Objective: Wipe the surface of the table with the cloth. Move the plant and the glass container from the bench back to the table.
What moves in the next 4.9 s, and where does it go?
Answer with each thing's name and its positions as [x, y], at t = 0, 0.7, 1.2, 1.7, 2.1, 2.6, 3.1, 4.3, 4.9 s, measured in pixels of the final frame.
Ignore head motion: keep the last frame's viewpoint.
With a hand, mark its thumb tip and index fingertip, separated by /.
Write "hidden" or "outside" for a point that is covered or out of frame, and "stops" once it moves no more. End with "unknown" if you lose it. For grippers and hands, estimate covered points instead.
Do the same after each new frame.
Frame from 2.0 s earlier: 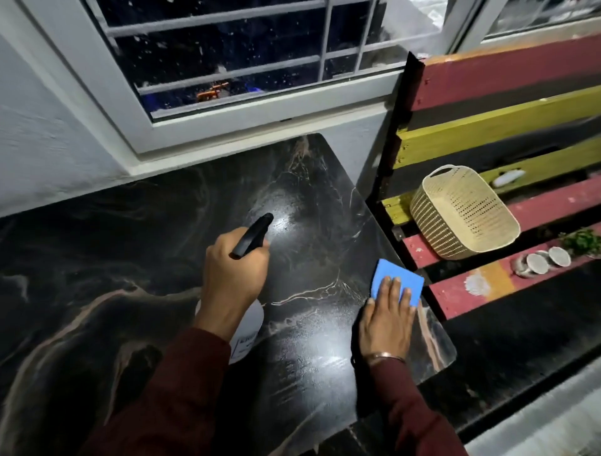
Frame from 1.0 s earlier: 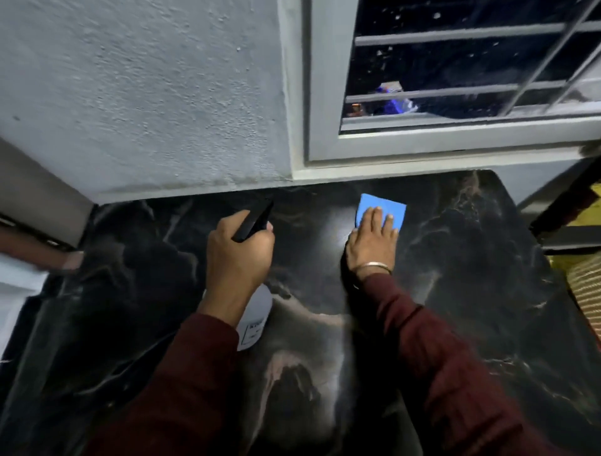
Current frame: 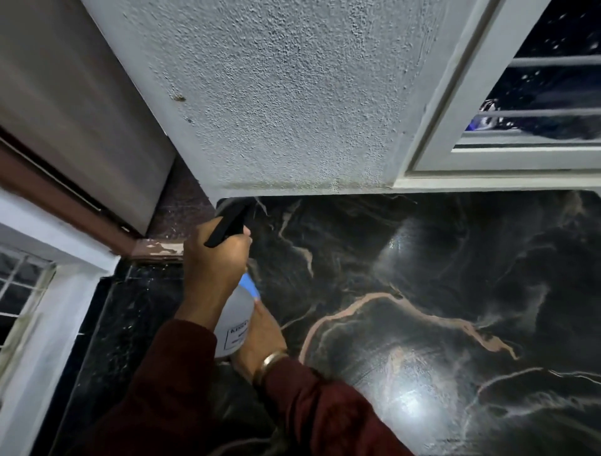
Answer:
white spray bottle with black nozzle: [229, 296] [354, 286] [413, 266] [457, 282] [413, 298] [373, 328] [344, 360] outside outside
blue cloth: [247, 287] [466, 284] [520, 204] outside [430, 310] [513, 355] [449, 371] outside outside
left hand: [242, 237]/[255, 230] [418, 225]/[408, 232] [493, 206]/[507, 206] [579, 224]/[577, 225] [532, 249]/[517, 253] [480, 300]/[480, 294] [481, 381]/[493, 356] unknown
right hand: [233, 333]/[232, 302] [451, 309]/[454, 287] [513, 221]/[516, 200] [587, 280]/[591, 271] [427, 367]/[415, 335] [508, 403]/[509, 368] [477, 367]/[459, 373] outside outside

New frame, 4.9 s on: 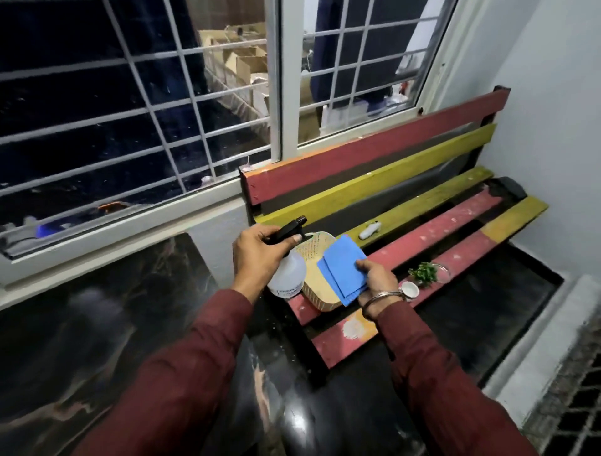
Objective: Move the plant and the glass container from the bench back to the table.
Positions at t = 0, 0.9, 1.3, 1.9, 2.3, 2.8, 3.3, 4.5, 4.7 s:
white spray bottle with black nozzle: [286, 265] [314, 250] [314, 264] [316, 261] [317, 257] stops
blue cloth: [344, 269] [345, 262] [333, 271] [333, 289] [320, 292] [331, 284] stops
small green potted plant: [424, 275] [424, 275] [424, 275] [424, 275] [424, 275] [424, 275] [424, 275] [422, 240] [411, 225]
clear glass container: [440, 274] [440, 274] [440, 274] [440, 274] [440, 274] [440, 274] [440, 274] [438, 250] [433, 235]
left hand: [297, 235]/[288, 235] [327, 226]/[318, 224] [321, 241]/[317, 239] [318, 234]/[312, 236] [313, 250]/[313, 241] [342, 268]/[342, 249] [431, 269]/[421, 238] [424, 245]/[418, 235] [415, 232]/[407, 219]
right hand: [354, 265]/[353, 266] [351, 250]/[350, 253] [342, 261]/[343, 263] [312, 287]/[323, 290] [325, 277]/[330, 262] [390, 277]/[405, 251] [451, 274]/[464, 252] [435, 259]/[450, 238] [428, 245]/[446, 222]

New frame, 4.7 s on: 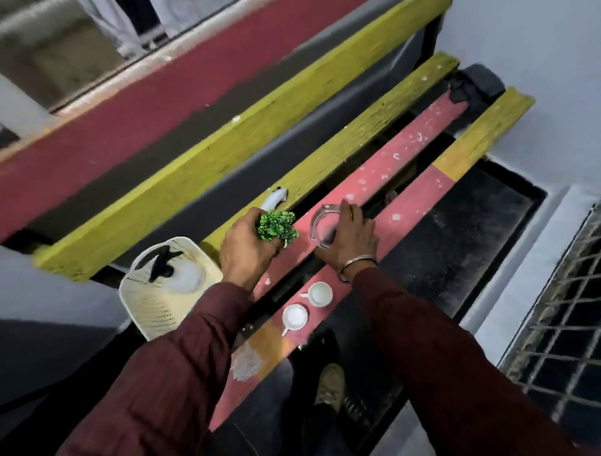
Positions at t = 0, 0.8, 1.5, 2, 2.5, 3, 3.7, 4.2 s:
small green potted plant: [277, 227] outside outside outside outside outside outside outside
clear glass container: [328, 226] outside outside outside outside outside outside outside
left hand: [282, 240]/[269, 216] outside outside outside outside outside outside outside
right hand: [315, 251]/[345, 200] outside outside outside outside outside outside outside

